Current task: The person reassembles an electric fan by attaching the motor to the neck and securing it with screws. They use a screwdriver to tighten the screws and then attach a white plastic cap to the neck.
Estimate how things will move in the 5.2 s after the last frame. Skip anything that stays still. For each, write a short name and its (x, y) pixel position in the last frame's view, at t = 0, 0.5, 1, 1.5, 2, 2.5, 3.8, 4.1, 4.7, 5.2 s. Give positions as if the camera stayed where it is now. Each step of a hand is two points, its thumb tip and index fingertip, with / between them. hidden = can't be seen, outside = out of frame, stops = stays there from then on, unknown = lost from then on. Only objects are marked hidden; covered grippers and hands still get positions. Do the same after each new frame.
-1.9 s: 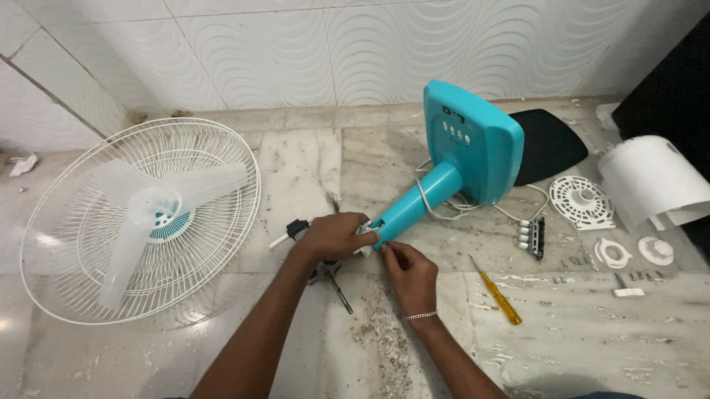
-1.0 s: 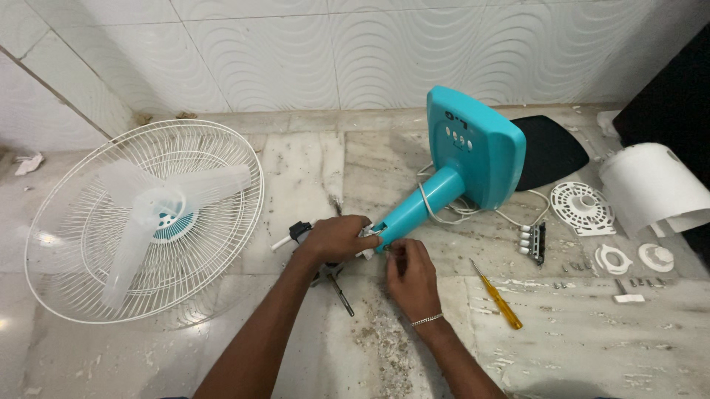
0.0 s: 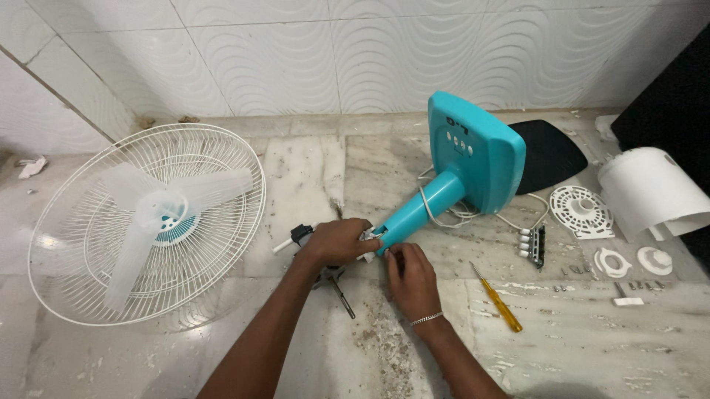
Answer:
left hand: (380, 247)/(366, 240) (380, 246)/(367, 242) (381, 247)/(368, 240) (381, 247)/(368, 241) (381, 246)/(368, 240) (380, 246)/(367, 238) (380, 247)/(367, 241) (382, 248)/(367, 241) (380, 251)/(368, 244) (368, 243)/(353, 213)
right hand: (388, 255)/(394, 254) (387, 254)/(396, 252) (398, 252)/(401, 249) (398, 250)/(399, 264) (395, 249)/(396, 256) (389, 253)/(395, 252) (391, 250)/(393, 256) (389, 256)/(396, 254) (404, 248)/(403, 257) (442, 258)/(444, 257)

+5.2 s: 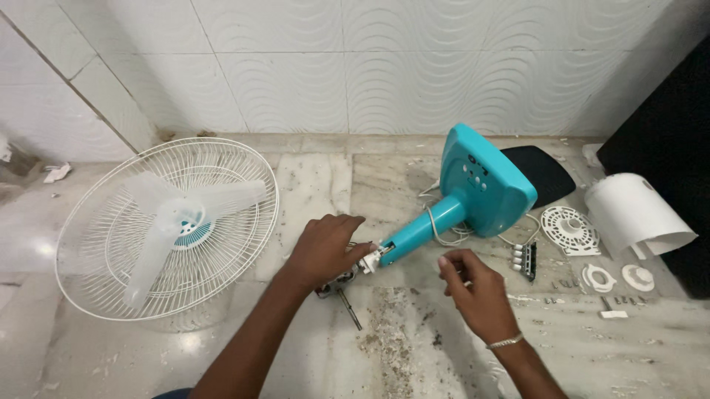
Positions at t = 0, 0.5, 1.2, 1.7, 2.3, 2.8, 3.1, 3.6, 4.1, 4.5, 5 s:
teal fan base with neck: (463, 199) (463, 199) (469, 198) (479, 208) (475, 219) (471, 213) (466, 208) (464, 210) (464, 203) stops
fan motor with shaft: (334, 274) (335, 267) (331, 266) (328, 260) (328, 257) (322, 251) (323, 250) (326, 253) (324, 252) (322, 252) (317, 250)
left hand: (375, 248)/(361, 221) (337, 229)/(337, 230) (377, 272)/(365, 250) (370, 270)/(366, 243) (365, 273)/(356, 241) (347, 265)/(351, 235) (344, 266)/(346, 240) (335, 225)/(335, 208) (356, 238)/(346, 244) (356, 240)/(369, 213) (388, 241)/(382, 208)
right hand: (443, 264)/(445, 264) (485, 244)/(488, 241) (506, 212)/(546, 175) (504, 247)/(542, 229) (500, 276)/(516, 270) (494, 269)/(503, 265) (487, 274)/(498, 268) (488, 269)/(509, 238) (489, 267)/(507, 246) (486, 271)/(505, 250) (502, 263)/(513, 264)

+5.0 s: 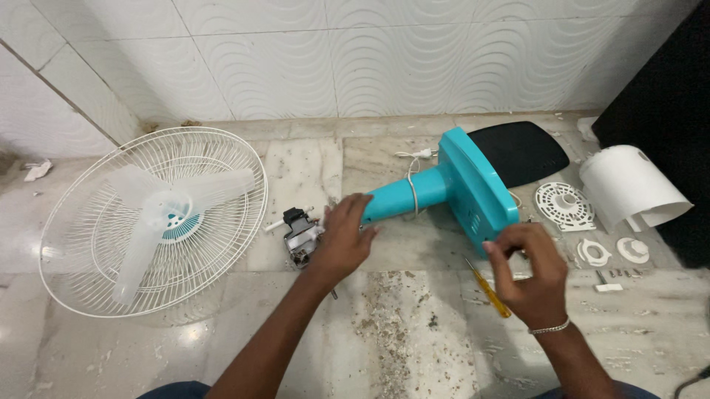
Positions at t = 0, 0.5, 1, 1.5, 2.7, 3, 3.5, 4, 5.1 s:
yellow screwdriver: (488, 292) (475, 275) (477, 271) (459, 237) (481, 233) (489, 230) (504, 227) (473, 242) (376, 239)
left hand: (376, 228)/(368, 195) (355, 219)/(334, 186) (341, 189)/(327, 167) (337, 245)/(318, 212) (370, 235)/(351, 197) (367, 247)/(347, 218) (367, 260)/(351, 221) (369, 252)/(353, 205) (368, 254)/(354, 224)
right hand: (489, 246)/(500, 245) (486, 288)/(493, 281) (489, 283)/(490, 276) (464, 255)/(466, 242) (472, 233)/(480, 228) (481, 227)/(487, 224) (496, 221)/(502, 222) (464, 242)/(476, 237) (375, 251)/(372, 230)

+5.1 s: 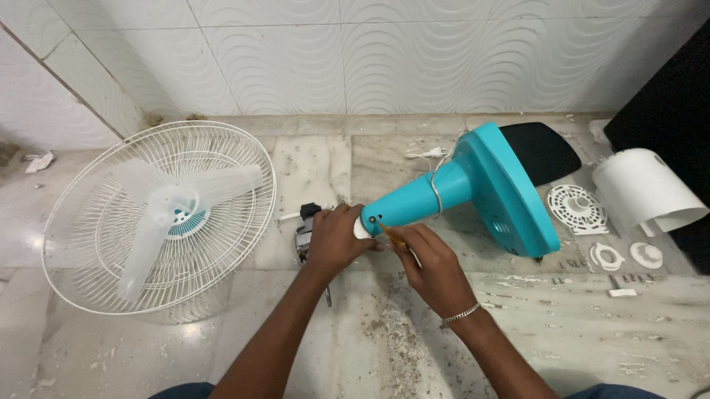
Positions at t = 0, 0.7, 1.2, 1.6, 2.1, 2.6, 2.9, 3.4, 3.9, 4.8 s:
fan motor with shaft: (316, 238) (322, 248) (332, 258) stops
yellow screwdriver: (394, 237) (395, 243) (402, 253) (399, 244) (401, 243) (400, 246) (403, 244) (422, 235) (409, 245) (406, 247)
left hand: (382, 252)/(368, 221) (391, 249)/(367, 213) (394, 266)/(368, 232) (394, 260)/(368, 225) (394, 261)/(370, 225) (392, 252)/(372, 228) stops
right hand: (392, 250)/(389, 228) (405, 260)/(393, 239) (412, 273)/(402, 253) (414, 270)/(404, 247) (408, 260)/(407, 241) (402, 260)/(401, 237) (396, 254)/(409, 244) (414, 239)/(427, 235) (408, 257)/(411, 241) (395, 251)/(401, 240)

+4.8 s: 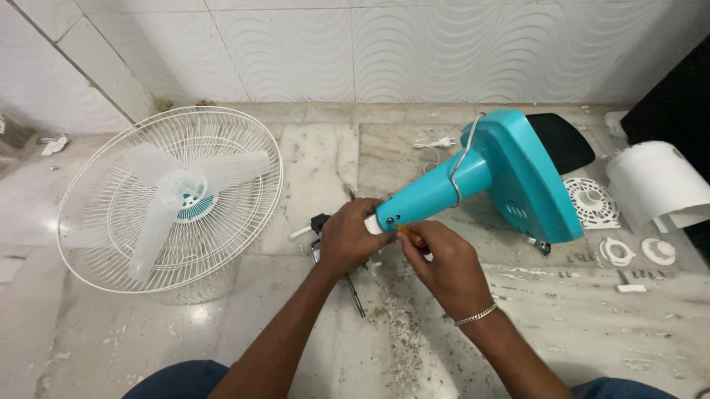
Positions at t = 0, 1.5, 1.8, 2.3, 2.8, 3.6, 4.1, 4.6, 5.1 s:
yellow screwdriver: (413, 236) (416, 240) (411, 243) (408, 244) (420, 232) (415, 236) (413, 241) (408, 241) (432, 225)
right hand: (402, 240)/(408, 229) (414, 253)/(415, 236) (412, 261)/(406, 239) (411, 260)/(404, 238) (410, 236)/(425, 231) (413, 248)/(416, 230) (415, 255)/(411, 235) (409, 254)/(408, 232) (425, 226)/(433, 234)

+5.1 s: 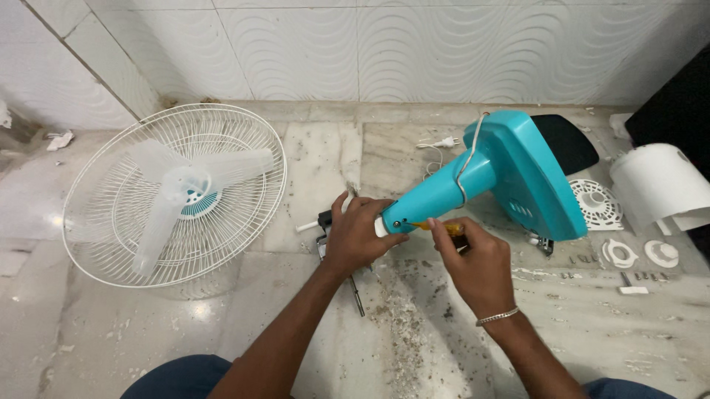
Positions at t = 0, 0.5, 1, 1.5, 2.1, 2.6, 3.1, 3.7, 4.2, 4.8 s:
yellow screwdriver: (437, 226) (427, 236) (421, 244) (425, 238) (440, 232) (437, 234) (446, 232) (444, 233) (437, 232) (429, 243)
right hand: (430, 227)/(438, 235) (423, 247)/(431, 228) (418, 257)/(416, 235) (414, 235)/(430, 243) (432, 244)/(439, 225) (435, 246)/(436, 225) (443, 244)/(445, 223) (441, 245)/(446, 225) (435, 242)/(443, 226) (426, 254)/(427, 234)

